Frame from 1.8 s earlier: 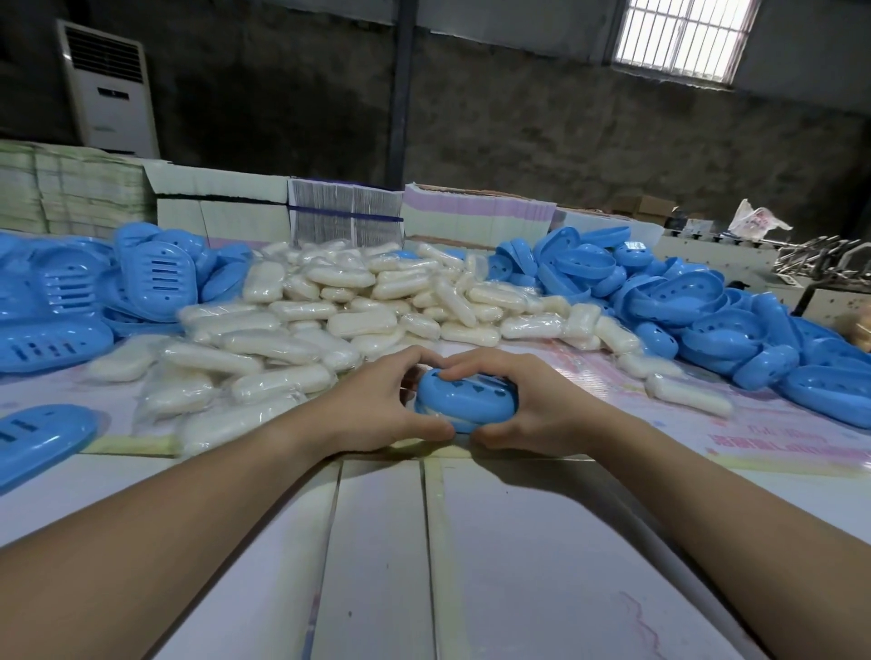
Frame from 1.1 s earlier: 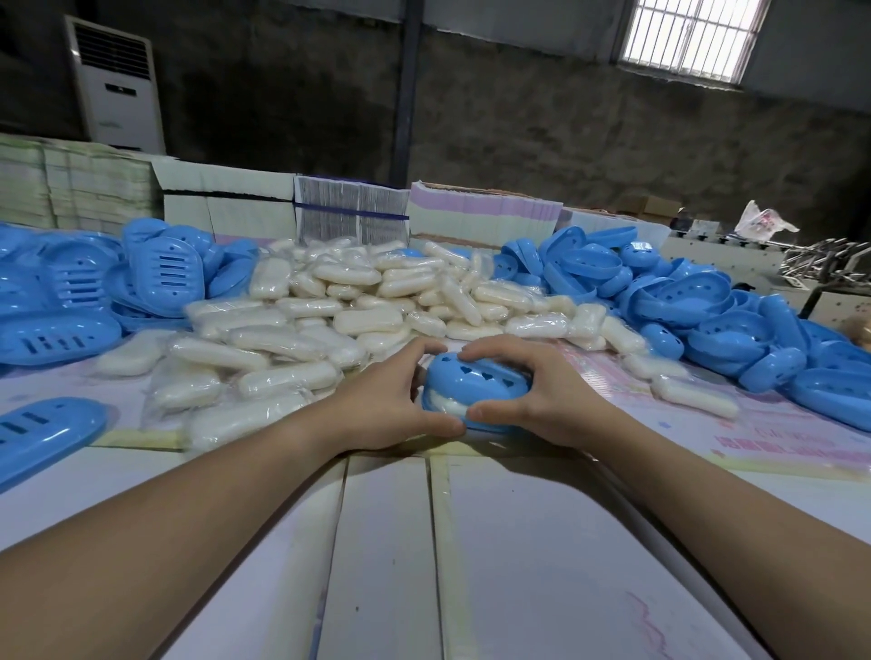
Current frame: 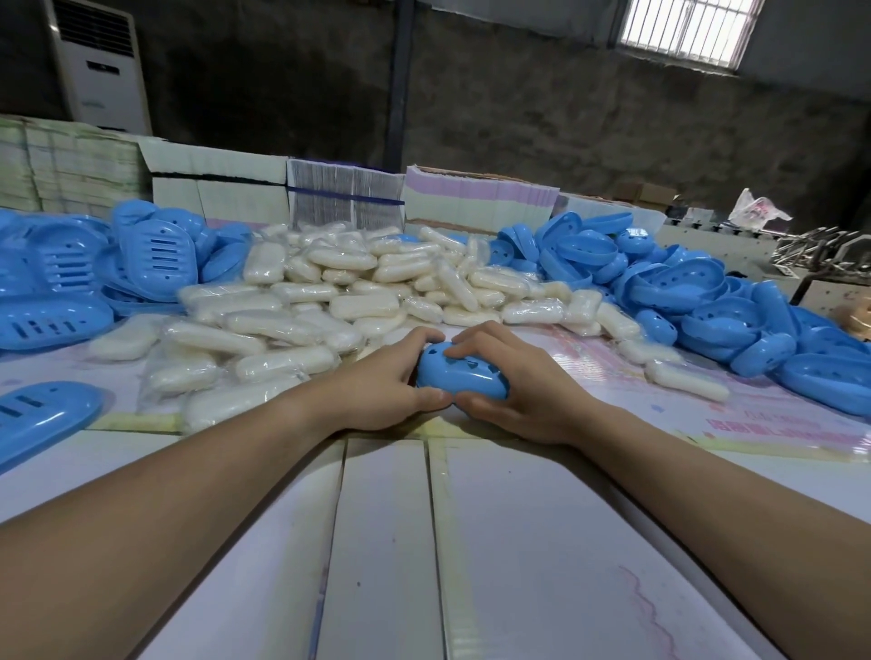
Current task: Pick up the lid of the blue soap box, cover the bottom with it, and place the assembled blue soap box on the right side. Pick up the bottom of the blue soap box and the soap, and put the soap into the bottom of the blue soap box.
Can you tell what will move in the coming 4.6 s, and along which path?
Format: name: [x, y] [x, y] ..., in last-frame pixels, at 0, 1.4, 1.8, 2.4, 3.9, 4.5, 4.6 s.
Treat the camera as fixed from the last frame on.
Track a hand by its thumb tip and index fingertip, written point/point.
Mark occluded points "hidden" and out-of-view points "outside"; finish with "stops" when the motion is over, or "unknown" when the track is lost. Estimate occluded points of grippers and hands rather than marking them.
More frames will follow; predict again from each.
blue perforated soap box lid: [461, 372] [814, 367] outside outside stops
blue slotted soap box bottom: [460, 396] [798, 388] outside outside stops
blue slotted soap box bottom: [49, 321] hidden hidden hidden hidden [491, 341] [521, 384]
left hand: [448, 393]/[450, 336] [440, 404]/[446, 378] unknown
right hand: [457, 397]/[448, 352] [767, 389]/[797, 359] outside [687, 349]/[679, 345] [330, 391]/[313, 384] [510, 292]/[498, 286] [536, 301]/[524, 302]

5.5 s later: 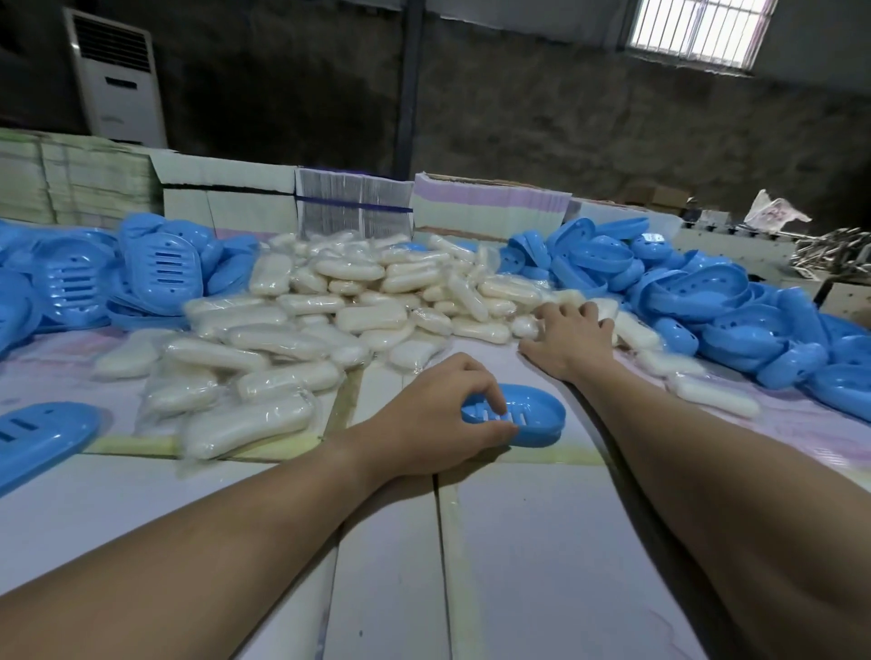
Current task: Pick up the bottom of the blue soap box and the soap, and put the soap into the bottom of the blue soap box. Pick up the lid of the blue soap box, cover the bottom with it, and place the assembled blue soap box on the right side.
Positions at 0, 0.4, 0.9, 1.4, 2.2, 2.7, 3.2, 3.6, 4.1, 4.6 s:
blue slotted soap box bottom: [514, 415] [511, 415] [514, 423] [510, 428] [512, 434] [522, 431] [523, 431] [515, 430] [526, 429] [529, 433]
wrapped white soap bar: [533, 327] [522, 351] [497, 401] [508, 406] [511, 412] [524, 413] [525, 412] [516, 410] [526, 411] [518, 412]
blue perforated soap box lid: [792, 365] [792, 365] [792, 365] [792, 365] [792, 365] [792, 365] [805, 359] [850, 331] [536, 363] [538, 386]
left hand: [516, 424]/[506, 414] [517, 426]/[500, 380] [518, 433]/[492, 368] [490, 409]/[491, 382] [485, 415]/[494, 391] [508, 436]/[504, 397] [500, 437]/[502, 383] [496, 429]/[486, 378] [514, 442]/[508, 404] [505, 435]/[491, 366]
right hand: [526, 341]/[542, 317] [532, 340]/[553, 331] [498, 401]/[489, 373] [541, 411]/[533, 394] [554, 423]/[538, 400] [621, 328]/[620, 314] [773, 372]/[796, 356] [827, 353]/[832, 333] [569, 352]/[536, 272] [544, 417]/[524, 366]

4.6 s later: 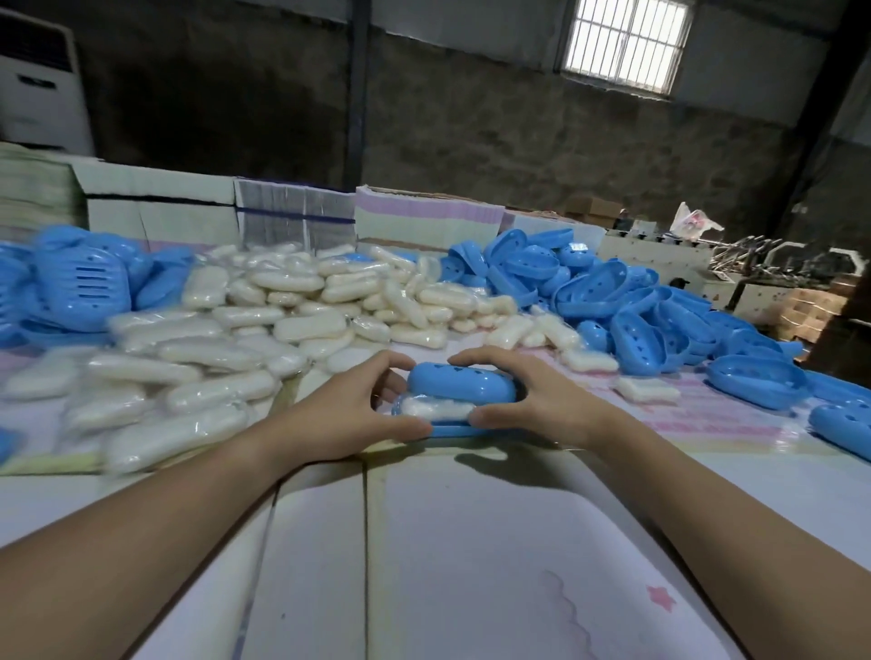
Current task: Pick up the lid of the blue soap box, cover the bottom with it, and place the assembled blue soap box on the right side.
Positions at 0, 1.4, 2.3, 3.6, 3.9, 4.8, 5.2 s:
blue slotted soap box bottom: [453, 427] [437, 426] [448, 423] [442, 389] [445, 382] [746, 404] [796, 422]
blue perforated soap box lid: [461, 384] [431, 405] [435, 406] [431, 415] [436, 411] [764, 392] [814, 411]
left hand: [429, 430]/[420, 368] [423, 427]/[422, 376] [430, 424]/[420, 376] [424, 411]/[426, 376] [429, 411]/[427, 377] [411, 403]/[414, 393] unknown
right hand: [464, 411]/[448, 366] [438, 425]/[419, 377] [443, 423]/[429, 376] [437, 423]/[422, 370] [443, 417]/[427, 369] [719, 403]/[730, 370] unknown

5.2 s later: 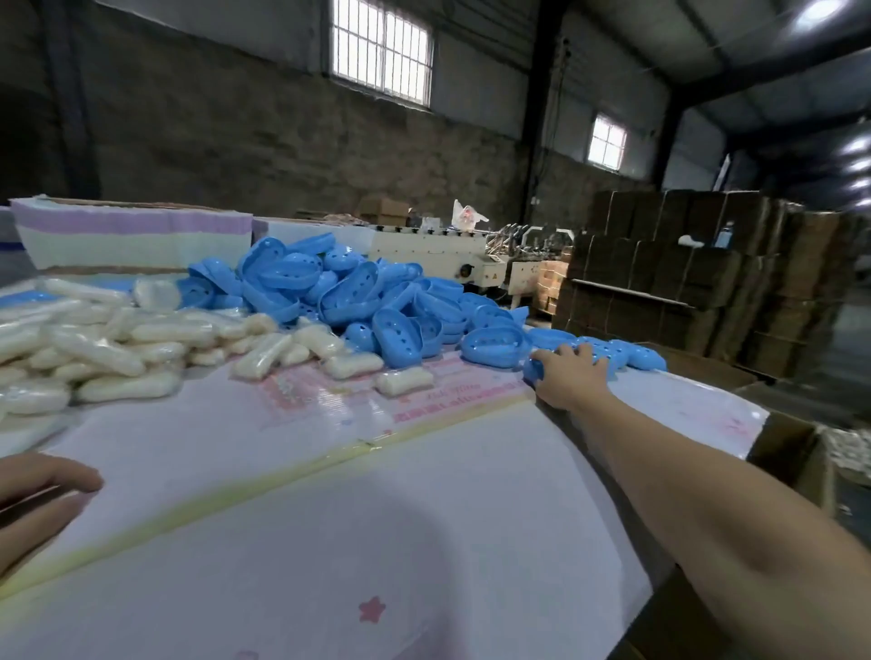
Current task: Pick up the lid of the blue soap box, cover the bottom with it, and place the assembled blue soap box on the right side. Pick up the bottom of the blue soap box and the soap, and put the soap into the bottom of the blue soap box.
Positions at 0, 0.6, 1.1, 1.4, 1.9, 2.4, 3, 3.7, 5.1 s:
blue slotted soap box bottom: [504, 376] [551, 383] stops
blue perforated soap box lid: [492, 365] [530, 374] stops
blue slotted soap box bottom: hidden hidden hidden hidden hidden hidden outside [51, 518] [72, 517]
wrapped white soap bar: [352, 365] [352, 365] [352, 365] [352, 365] [352, 365] [352, 365] [352, 365] hidden [130, 481]

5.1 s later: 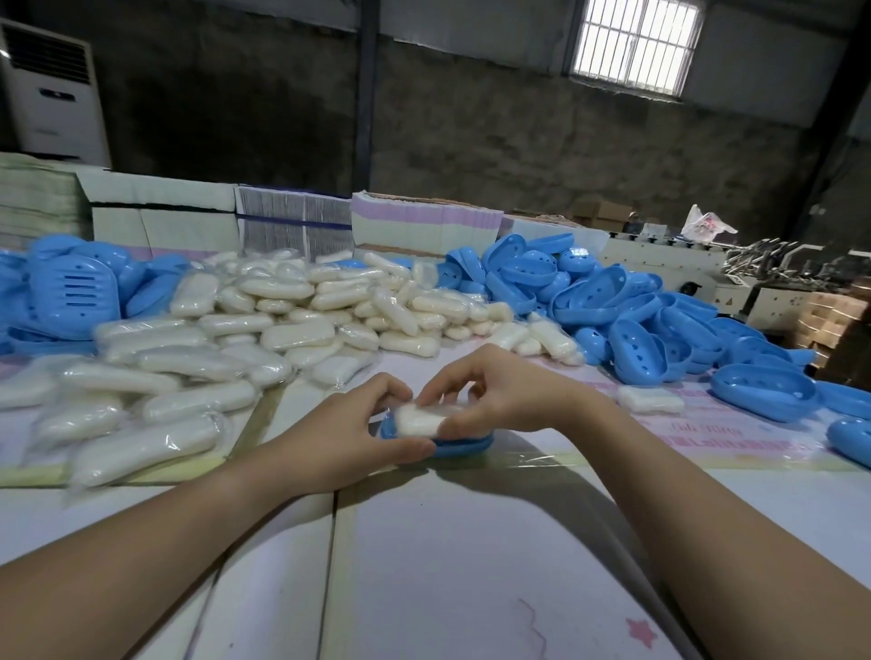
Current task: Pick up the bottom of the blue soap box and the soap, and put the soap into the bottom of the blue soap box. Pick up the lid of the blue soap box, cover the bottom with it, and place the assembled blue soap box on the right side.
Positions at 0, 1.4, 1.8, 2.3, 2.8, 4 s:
wrapped white soap bar: [429, 420] [431, 429] [437, 430] [452, 426] [450, 428] [406, 446]
blue perforated soap box lid: [636, 352] [636, 352] [636, 352] [637, 349] [500, 337] [441, 423]
left hand: [434, 446]/[419, 403] [396, 432]/[411, 410] [403, 433]/[420, 421] [399, 428]/[424, 419] [403, 431]/[422, 413] [401, 440]/[411, 407]
right hand: [438, 421]/[414, 404] [466, 427]/[465, 422] [497, 375]/[488, 368] [607, 380]/[607, 375] [497, 328]/[505, 308] [443, 431]/[427, 396]

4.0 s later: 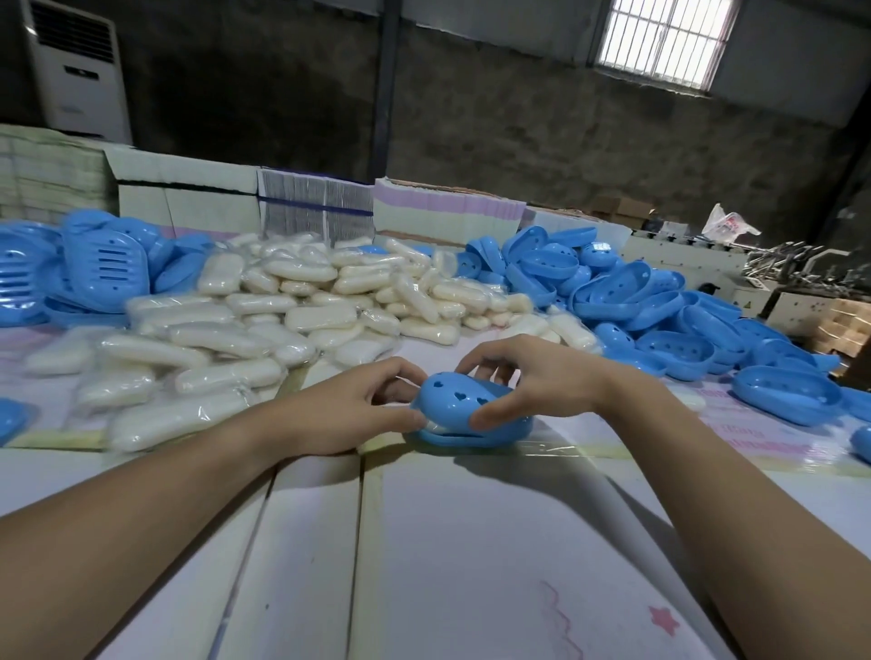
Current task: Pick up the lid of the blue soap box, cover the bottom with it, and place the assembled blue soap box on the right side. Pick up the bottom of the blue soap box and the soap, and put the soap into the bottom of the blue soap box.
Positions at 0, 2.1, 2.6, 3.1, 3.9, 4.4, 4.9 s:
blue slotted soap box bottom: [471, 434] [756, 418] outside outside hidden hidden hidden
blue perforated soap box lid: [472, 406] [755, 401] outside outside hidden hidden hidden
right hand: [468, 415]/[451, 381] [707, 416]/[749, 406] outside [641, 373]/[632, 381] [396, 374]/[386, 388] [283, 455]/[259, 436] [278, 464]/[249, 441]

